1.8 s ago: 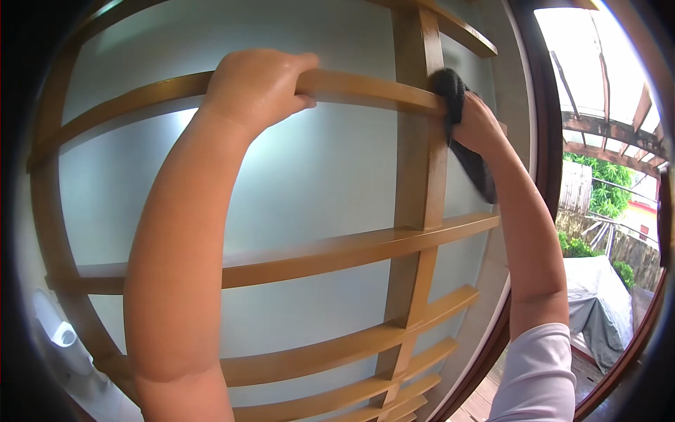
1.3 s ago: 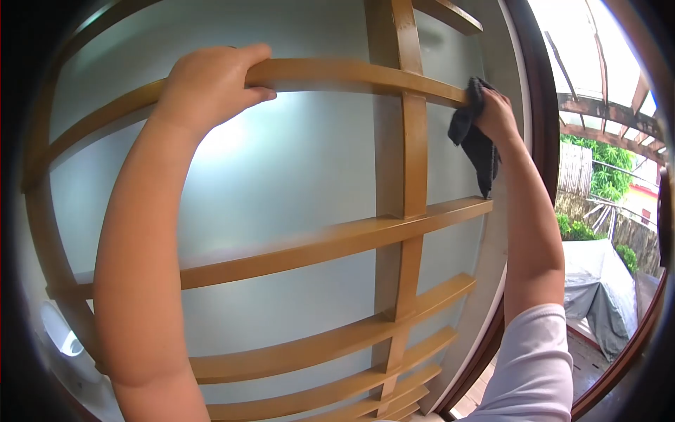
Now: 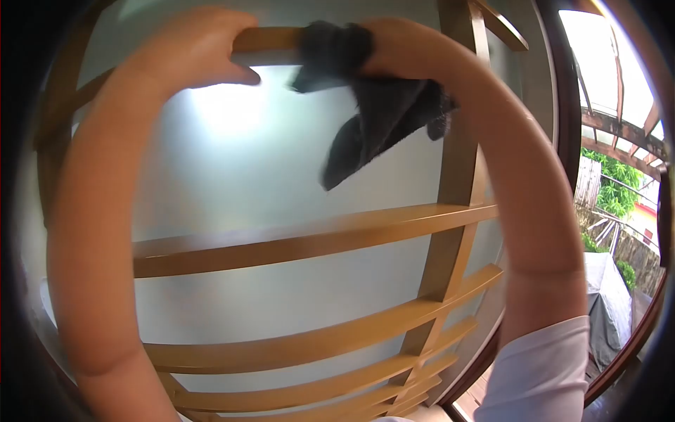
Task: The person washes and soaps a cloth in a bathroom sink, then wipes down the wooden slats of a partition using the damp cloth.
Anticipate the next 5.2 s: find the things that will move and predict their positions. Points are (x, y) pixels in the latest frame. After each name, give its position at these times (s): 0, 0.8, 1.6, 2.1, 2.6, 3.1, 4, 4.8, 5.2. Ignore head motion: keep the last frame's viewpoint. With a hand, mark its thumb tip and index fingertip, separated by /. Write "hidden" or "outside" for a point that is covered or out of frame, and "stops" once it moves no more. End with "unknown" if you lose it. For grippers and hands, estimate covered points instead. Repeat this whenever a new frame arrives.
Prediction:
dark gray cloth: (367, 95) (475, 155) (450, 168) (456, 194) (421, 120) (111, 192) (410, 135) (258, 160) (91, 192)
left hand: (251, 63)/(257, 26) (237, 65)/(222, 45) (237, 64)/(226, 46) (237, 65)/(224, 48) (236, 67)/(224, 45) (63, 100)/(71, 76) (362, 85)/(380, 30) (125, 189)/(117, 139) (57, 219)/(39, 211)
right hand: (365, 75)/(365, 51) (483, 156)/(480, 135) (455, 160)/(458, 148) (468, 175)/(463, 156) (386, 79)/(392, 47) (71, 119)/(74, 102) (395, 87)/(409, 67) (227, 78)/(235, 61) (63, 149)/(66, 142)

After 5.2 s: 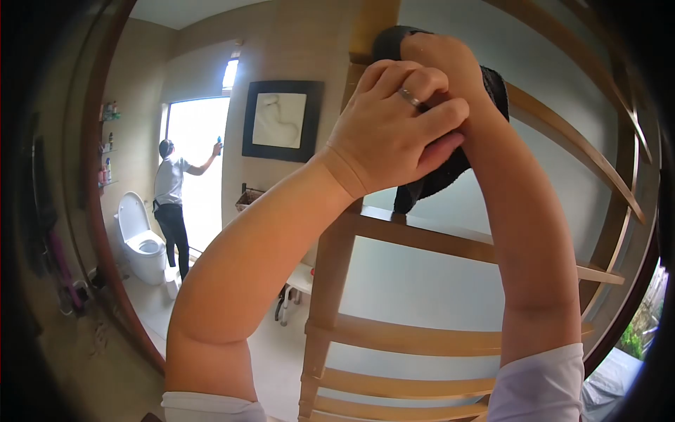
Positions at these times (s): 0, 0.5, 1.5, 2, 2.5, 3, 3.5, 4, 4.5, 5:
dark gray cloth: (454, 137) (361, 35) outside (372, 10) (409, 3) (405, 10) (373, 48) (411, 69) (373, 84) (363, 136)
left hand: (456, 137)/(468, 115) (421, 116)/(406, 76) (387, 74)/(382, 39) (404, 67)/(395, 38) (381, 107)/(386, 82) (344, 133)/(343, 118) (373, 107)/(378, 87) (376, 112)/(376, 67) (356, 88)/(349, 50) (369, 107)/(346, 93)
right hand: (423, 75)/(427, 72) (364, 28)/(376, 23) (351, 4)/outside outside outside outside (369, 34)/(389, 17) (403, 55)/(431, 33) (356, 61)/(370, 72) (343, 78)/(372, 107)

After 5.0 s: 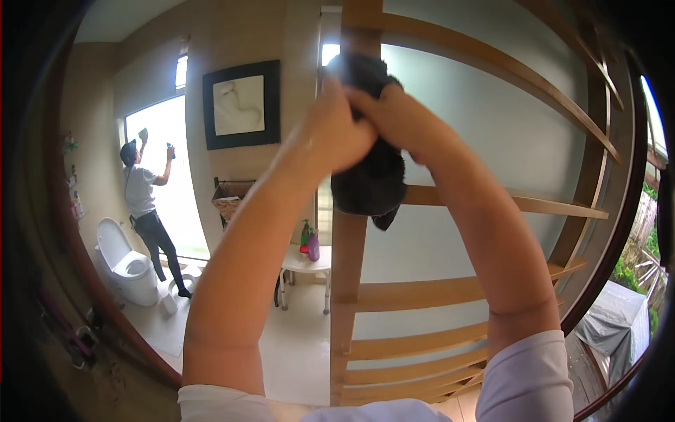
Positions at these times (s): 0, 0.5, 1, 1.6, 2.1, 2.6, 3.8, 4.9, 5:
dark gray cloth: (367, 153) (380, 182) (494, 201) (404, 196) (438, 220) (578, 221) (457, 237) (574, 240) (561, 230)
left hand: (370, 121)/(339, 102) (343, 228)/(330, 182) (474, 221)/(475, 206) (393, 223)/(389, 189) (425, 199)/(426, 190) (572, 220)/(572, 219) (437, 206)/(424, 164) (432, 186)/(415, 182) (427, 180)/(410, 174)
right hand: (342, 95)/(368, 115) (392, 176)/(410, 169) (489, 214)/(498, 193) (403, 200)/(413, 184) (455, 193)/(454, 192) (571, 221)/(576, 212) (448, 210)/(447, 209) (585, 215)/(588, 204) (567, 213)/(568, 203)

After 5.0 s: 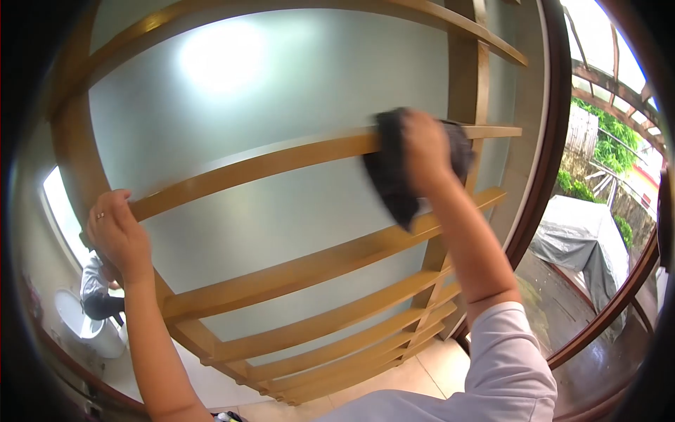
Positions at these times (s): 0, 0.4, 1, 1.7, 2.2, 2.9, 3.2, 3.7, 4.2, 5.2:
dark gray cloth: (401, 164) (235, 204) (475, 168) (512, 152) (475, 161) (506, 134) (461, 107) (469, 123) (445, 90) (462, 125)
left hand: (118, 197)/(121, 193) (441, 127)/(427, 105) (404, 159)/(380, 141) (428, 153)/(420, 138) (427, 152)/(419, 135) (427, 148)/(419, 142) (428, 148)/(420, 142) (427, 145)/(422, 141) (422, 142)/(421, 142) (427, 147)/(421, 140)
right hand: (404, 136)/(400, 122) (256, 183)/(259, 183) (475, 153)/(484, 136) (510, 144)/(509, 135) (475, 147)/(476, 137) (497, 107)/(488, 105) (458, 75)/(460, 72) (464, 118)/(471, 108) (445, 72)/(445, 64) (469, 115)/(474, 104)

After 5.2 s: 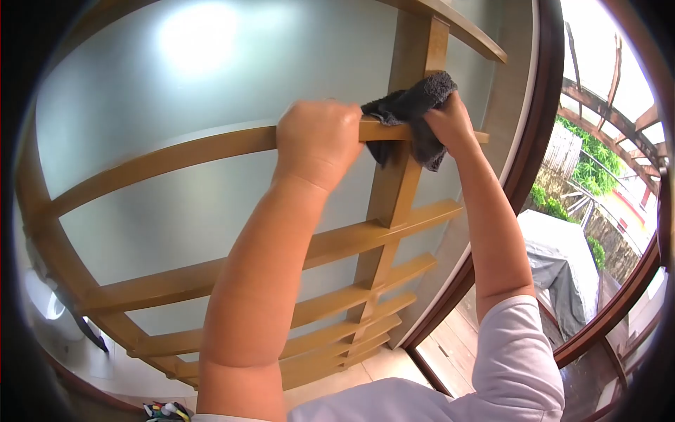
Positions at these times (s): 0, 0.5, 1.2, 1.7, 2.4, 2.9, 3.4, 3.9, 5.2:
dark gray cloth: (413, 116) (482, 223) (390, 223) (378, 201) (395, 199) (405, 247) (423, 227) (496, 183) (189, 196)
left hand: (352, 137)/(340, 127) (352, 138)/(336, 132) (350, 133)/(339, 126) (355, 130)/(346, 122) (357, 135)/(346, 119) (348, 134)/(336, 117) (352, 132)/(339, 112) (345, 133)/(329, 118) (110, 186)/(105, 148)
right hand: (424, 103)/(434, 91) (485, 183)/(485, 163) (382, 207)/(398, 196) (383, 168)/(388, 150) (396, 154)/(397, 152) (413, 236)/(415, 221) (423, 222)/(419, 208) (502, 174)/(497, 165) (196, 153)/(193, 148)

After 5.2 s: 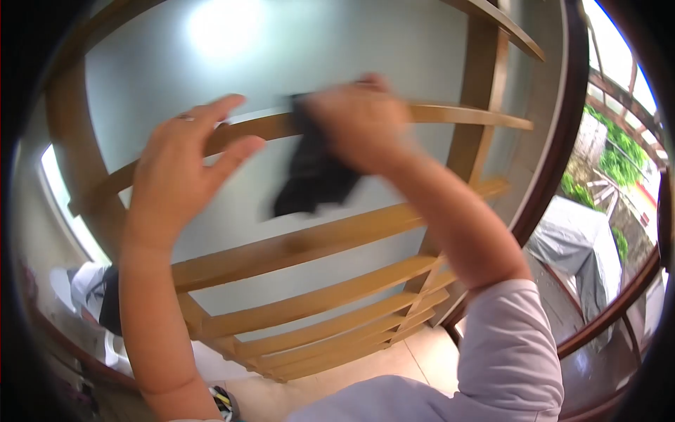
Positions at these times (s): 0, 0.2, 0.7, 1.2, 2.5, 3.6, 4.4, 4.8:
dark gray cloth: (319, 160) (466, 148) (339, 157) (154, 209) (101, 257) (118, 264) (160, 288) (249, 265)
left hand: (246, 141)/(233, 104) (254, 149)/(231, 120) (246, 158)/(210, 101) (83, 222)/(79, 206) (109, 276)/(100, 267) (92, 215)/(92, 196) (184, 293)/(174, 272) (282, 269)/(279, 257)
right hand: (329, 121)/(324, 117) (478, 116)/(474, 100) (336, 115)/(323, 93) (106, 192)/(107, 186) (91, 254)/(70, 226) (88, 238)/(105, 187) (211, 306)/(197, 299) (238, 285)/(223, 286)

